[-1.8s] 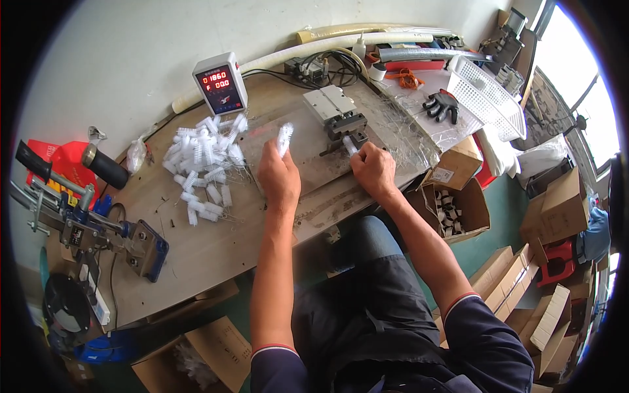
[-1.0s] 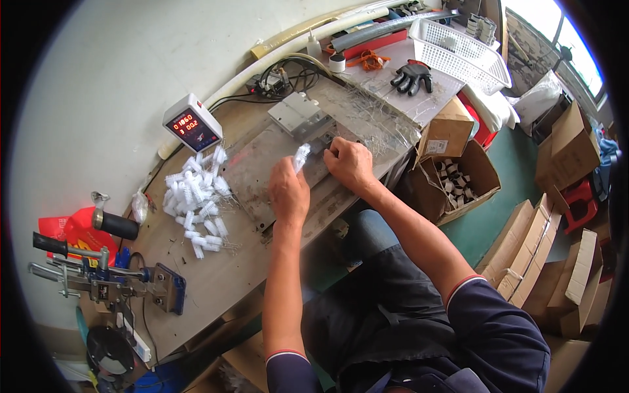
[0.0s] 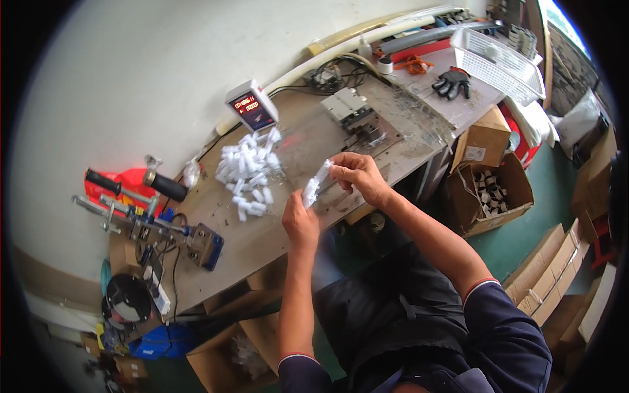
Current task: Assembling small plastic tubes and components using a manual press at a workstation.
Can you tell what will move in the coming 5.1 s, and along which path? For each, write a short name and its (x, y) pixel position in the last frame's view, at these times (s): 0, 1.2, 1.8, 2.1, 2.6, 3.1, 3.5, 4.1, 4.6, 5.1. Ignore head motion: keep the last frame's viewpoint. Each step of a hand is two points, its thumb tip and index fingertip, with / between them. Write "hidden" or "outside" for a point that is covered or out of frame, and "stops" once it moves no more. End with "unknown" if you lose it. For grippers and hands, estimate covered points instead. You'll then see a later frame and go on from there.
bunch of white bristle brushes: (311, 193) (188, 249) (185, 244) (186, 245) (184, 242) (179, 245) (179, 251) (234, 352) hidden hidden
press lever with black grip: (103, 182) hidden hidden hidden (194, 238) (200, 229) (186, 234) (104, 180) stops
left hand: (308, 204)/(304, 190) (194, 256)/(196, 254) (192, 249)/(193, 248) (194, 249)/(194, 248) (192, 248)/(193, 248) (189, 250)/(190, 250) (186, 254)/(187, 254) (237, 353)/(233, 356) (261, 336)/(253, 337) (254, 322)/(251, 320)
right hand: (332, 169)/(329, 168) (181, 199)/(183, 191) (98, 182)/(108, 156) (88, 185)/(110, 191) (202, 242)/(193, 245) (215, 244)/(209, 244) (209, 249)/(193, 245) (269, 202)/(273, 198) (254, 206)/(254, 203) (294, 188)/(299, 187)

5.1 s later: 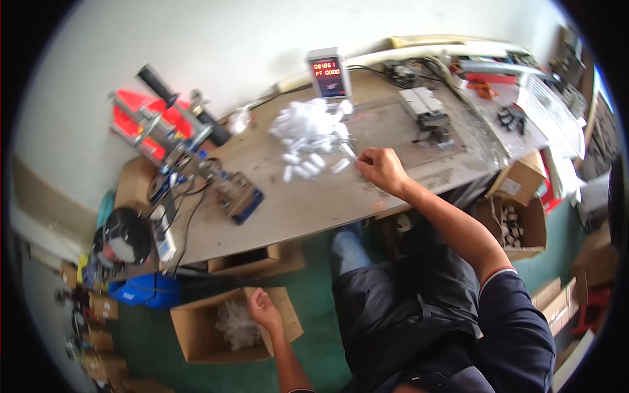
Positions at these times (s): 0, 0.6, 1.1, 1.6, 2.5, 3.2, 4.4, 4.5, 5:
white bristle brush on wire stem: (347, 150) (433, 141) (444, 147) (440, 147) (431, 139) (432, 144) (432, 143) (432, 143) (432, 151)
left hand: (263, 293)/(259, 290) (382, 151)/(381, 145) (393, 130)/(390, 128) (415, 145)/(410, 144) (409, 147)/(406, 147) (410, 149)/(409, 146) (409, 148)/(411, 147) (410, 148)/(412, 147) (426, 152)/(425, 149)
right hand: (359, 162)/(361, 164) (437, 153)/(440, 155) (447, 144)/(448, 150) (445, 141)/(445, 146) (440, 143)/(436, 136) (439, 146)/(435, 142) (442, 145)/(436, 141) (442, 145)/(437, 142) (437, 148)/(435, 148)

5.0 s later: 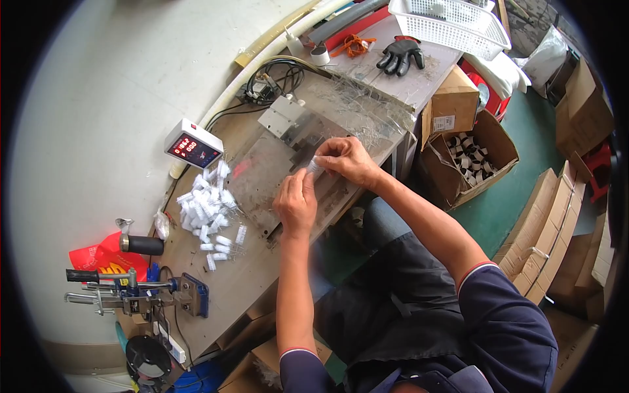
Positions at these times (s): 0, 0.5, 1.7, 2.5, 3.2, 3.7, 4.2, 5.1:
white bristle brush on wire stem: (314, 167) (311, 167) (249, 282) hidden hidden hidden hidden hidden
white bristle brush on wire stem: (241, 235) (241, 235) (241, 235) (241, 235) (241, 235) (258, 236) (267, 185) (316, 150)
left hand: (308, 174)/(305, 171) (310, 170)/(309, 172) (250, 291)/(256, 285) (228, 299)/(224, 295) (242, 233)/(242, 229) (256, 240)/(256, 222) (278, 184)/(263, 171) (279, 170)/(275, 165)
right hand: (317, 161)/(317, 160) (315, 161)/(317, 157) (323, 147)/(318, 146) (321, 151)/(317, 150) (318, 158)/(313, 158) (317, 159)/(312, 159) (305, 183)/(303, 181) (328, 156)/(331, 155)

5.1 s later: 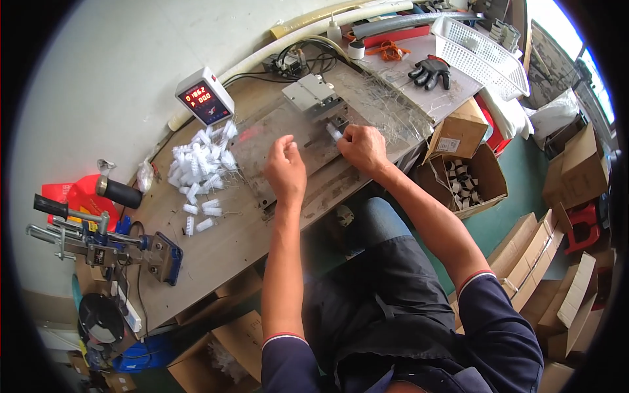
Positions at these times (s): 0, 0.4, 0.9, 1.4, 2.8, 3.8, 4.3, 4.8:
press lever with black grip: (51, 206) (51, 206) (51, 206) (51, 206) (51, 206) (88, 229) (111, 241) (149, 252)
white bristle brush on wire stem: (334, 133) (333, 129) (338, 130) (339, 130) (207, 239) (149, 250) (149, 256) (149, 259)
left hand: (291, 144)/(288, 137) (291, 143)/(289, 137) (291, 145)/(287, 139) (311, 139)/(305, 137) (205, 251)/(202, 245) (150, 256)/(149, 252) stops
right hand: (342, 143)/(344, 142) (341, 140)/(346, 141) (338, 134)/(345, 137) (336, 134)/(344, 137) (208, 239)/(204, 232) (58, 206)/(62, 178) (99, 257)/(106, 259) (163, 261)/(156, 267)

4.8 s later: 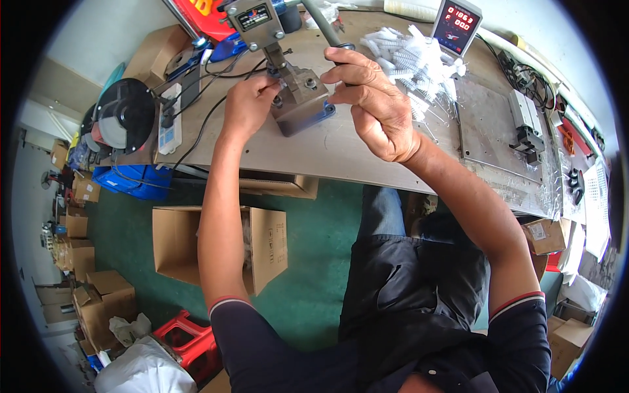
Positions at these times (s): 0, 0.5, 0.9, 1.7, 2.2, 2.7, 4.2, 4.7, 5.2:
white bristle brush on wire stem: (278, 85) (310, 98) (336, 111) (400, 96) (437, 91) (479, 94) (510, 139) (487, 138) (487, 148)
white bristle brush on wire stem: hidden (435, 114) (437, 115) (487, 124) (522, 160) (523, 158) (525, 162) (519, 156) (518, 164)
left hand: (277, 86)/(277, 82) (268, 88)/(268, 85) (330, 118)/(327, 112) (379, 95)/(374, 89) (437, 99)/(434, 89) (479, 106)/(480, 99) (514, 145)/(508, 136) (494, 143)/(487, 140) (491, 150)/(489, 145)
right hand: (361, 105)/(341, 102) (352, 130)/(344, 119) (426, 114)/(428, 109) (489, 147)/(487, 146) (519, 173)/(519, 177) (521, 169)/(520, 175) (525, 159)/(521, 165) (523, 167)/(522, 159) (522, 167)/(518, 165)

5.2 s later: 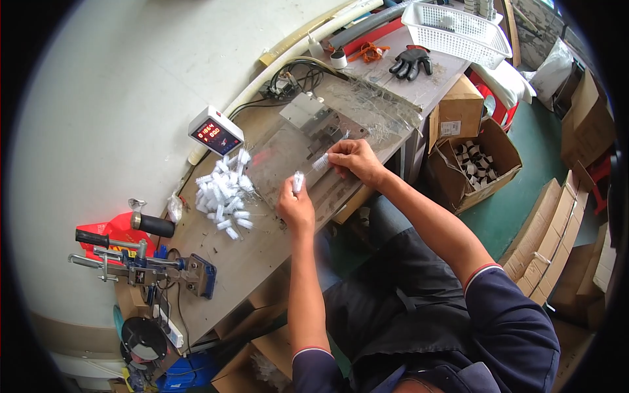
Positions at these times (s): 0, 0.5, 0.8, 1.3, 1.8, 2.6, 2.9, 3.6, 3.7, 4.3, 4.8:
white bristle brush on wire stem: (298, 183) (324, 181) (312, 177) (218, 238) (222, 228) (245, 191) (262, 162) (270, 159) (273, 157) (304, 158) (306, 158)
white bristle brush on wire stem: (320, 162) (322, 167) (310, 166) (213, 231) (218, 222) (244, 184) (261, 156) (269, 153) (272, 152) (306, 152) (308, 153)
white bristle brush on wire stem: hidden hidden hidden (242, 214) (246, 214) (336, 144) (328, 141) (327, 140) (329, 139) (335, 141) (321, 143)
left hand: (301, 180)/(297, 179) (314, 181)/(314, 171) (304, 181)/(299, 170) (219, 234)/(216, 235) (227, 225)/(217, 225) (249, 191)/(236, 183) (268, 166)/(257, 156) (275, 166)/(267, 158) (277, 166)/(269, 159) (305, 161)/(299, 155) (306, 164)/(301, 157)
right hand: (329, 157)/(328, 158) (329, 162)/(328, 162) (326, 165)/(325, 165) (256, 210)/(260, 208) (261, 211)/(263, 210) (347, 150)/(351, 149) (338, 149)/(345, 149) (339, 148)/(346, 148) (337, 147)/(345, 147) (333, 144)/(342, 146) (334, 142)/(339, 142)

